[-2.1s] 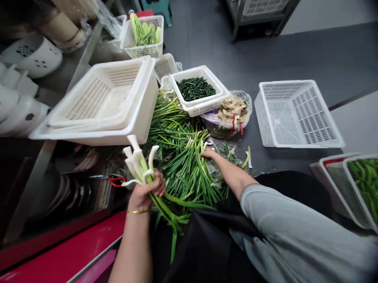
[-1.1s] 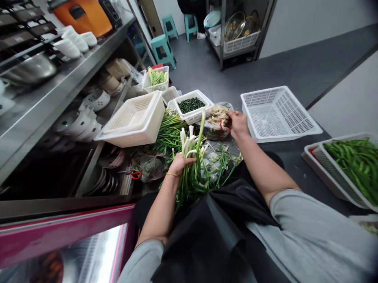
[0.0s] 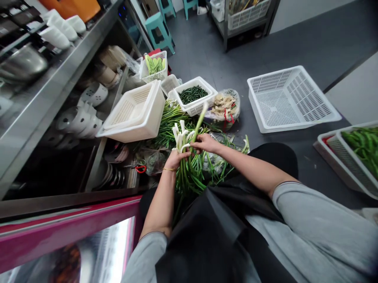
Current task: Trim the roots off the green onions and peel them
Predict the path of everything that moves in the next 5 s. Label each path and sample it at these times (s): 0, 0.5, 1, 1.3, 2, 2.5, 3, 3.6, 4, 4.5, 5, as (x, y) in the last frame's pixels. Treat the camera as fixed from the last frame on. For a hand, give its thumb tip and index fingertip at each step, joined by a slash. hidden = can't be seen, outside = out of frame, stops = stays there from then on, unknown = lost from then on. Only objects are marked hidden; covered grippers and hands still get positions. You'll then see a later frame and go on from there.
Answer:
bunch of peeled green onions: (182, 151) (185, 151) (178, 156) (189, 156) (182, 162) (184, 160) (141, 163) (191, 146) (189, 157) (186, 155) (186, 156)
left hand: (193, 153)/(190, 151) (194, 153)/(194, 150) (183, 157)/(184, 154) (199, 159)/(195, 157) (190, 165)/(190, 159) (190, 162)/(192, 158) (144, 163)/(147, 158) (204, 146)/(200, 143) (203, 160)/(199, 155) (197, 154)/(194, 151) (196, 156)/(195, 155)
right hand: (187, 147)/(191, 147) (196, 149)/(200, 152) (282, 81)/(277, 100) (217, 128)/(224, 135) (257, 108)/(254, 110) (176, 109)/(174, 118) (189, 155)/(192, 155) (194, 130)/(203, 132) (215, 117)/(218, 120) (195, 140)/(198, 138) (226, 122)/(230, 123)

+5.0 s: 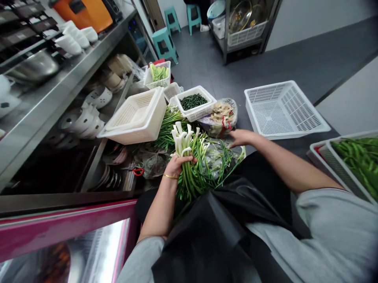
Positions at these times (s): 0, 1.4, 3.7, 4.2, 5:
bunch of peeled green onions: (184, 157) (190, 162) (218, 107) (284, 98) (245, 139)
large white plastic basket: (284, 110) (284, 110) (284, 110) (284, 110) (272, 132)
left hand: (193, 157)/(192, 157) (200, 163)/(200, 159) unknown
right hand: (223, 127)/(226, 128) (168, 123)/(165, 120) (248, 118)/(229, 114) (279, 99)/(282, 94) (238, 144)/(238, 142)

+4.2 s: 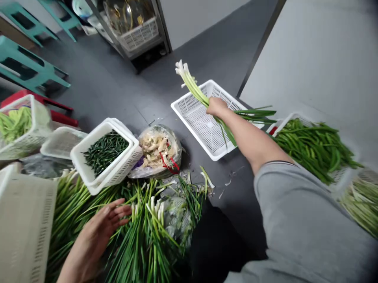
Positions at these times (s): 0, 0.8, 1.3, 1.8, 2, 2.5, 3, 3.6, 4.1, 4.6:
bunch of peeled green onions: (211, 106) (200, 164) stops
large white plastic basket: (211, 122) (218, 146) (207, 152) (205, 153) (214, 146) stops
small bunch of green onions: hidden hidden hidden hidden hidden hidden (149, 241) outside outside outside
left hand: (114, 206)/(123, 201) (148, 223)/(152, 222) (154, 227)/(154, 226) (161, 229)/(161, 228) (148, 226)/(147, 223) (146, 249)/(146, 242) outside/(125, 276) outside outside outside
right hand: (207, 114)/(208, 105) (193, 183)/(193, 176) (187, 188)/(188, 180) (188, 188)/(189, 180) (188, 188)/(192, 181) (161, 223)/(165, 216) (147, 253)/(154, 247) outside unknown

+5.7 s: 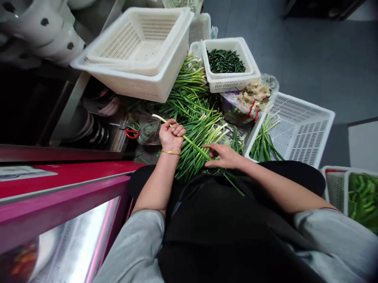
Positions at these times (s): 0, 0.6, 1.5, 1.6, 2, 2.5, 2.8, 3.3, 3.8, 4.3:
small bunch of green onions: (186, 138) (169, 140) (211, 149) (213, 153) (200, 150) (209, 150) (203, 159) (206, 149) (195, 138) (206, 148)
left hand: (170, 119)/(174, 123) (153, 116)/(158, 123) (227, 154)/(223, 153) (225, 161)/(222, 159) (208, 149)/(208, 149) (223, 154)/(217, 153) (205, 159)/(208, 160) (209, 153)/(207, 153) (197, 127)/(198, 139) (222, 150)/(217, 145)

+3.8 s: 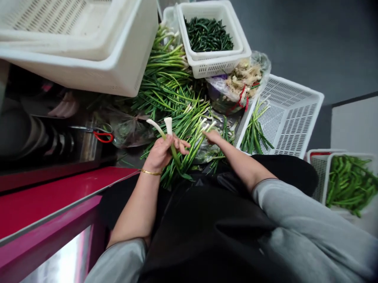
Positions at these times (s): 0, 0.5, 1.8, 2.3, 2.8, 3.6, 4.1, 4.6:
small bunch of green onions: (172, 147) (189, 153) (179, 159) (197, 171) (179, 170) (164, 157) (188, 152) (193, 174)
left hand: (172, 134)/(178, 146) (209, 155)/(203, 148) (191, 159)/(191, 153) (213, 171)/(210, 165) (185, 165)/(190, 161) (175, 157)/(184, 161) (205, 153)/(202, 147) (208, 181)/(202, 173)
right hand: (197, 130)/(200, 136) (206, 132)/(210, 135) unknown

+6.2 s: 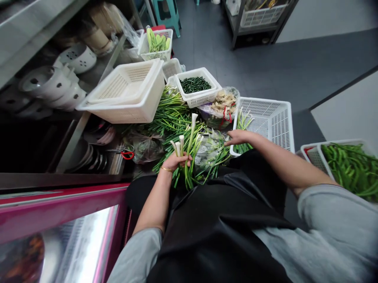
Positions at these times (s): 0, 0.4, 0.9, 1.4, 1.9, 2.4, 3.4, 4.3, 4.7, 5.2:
small bunch of green onions: (182, 159) (174, 149) (164, 139) (190, 146) (182, 150) (188, 153) (188, 155) (165, 139) (187, 144) (184, 150)
left hand: (189, 157)/(191, 160) (181, 147)/(181, 153) (171, 137)/(173, 141) (202, 144)/(199, 142) (195, 151)/(190, 148) (199, 153)/(198, 152) (197, 155)/(197, 155) (172, 135)/(174, 137) (198, 142)/(195, 140) (194, 150)/(191, 148)
right hand: (222, 115)/(223, 119) (173, 113)/(171, 122) (189, 144)/(192, 145) (197, 135)/(202, 136) (225, 150)/(231, 153) (207, 144)/(209, 139) unknown

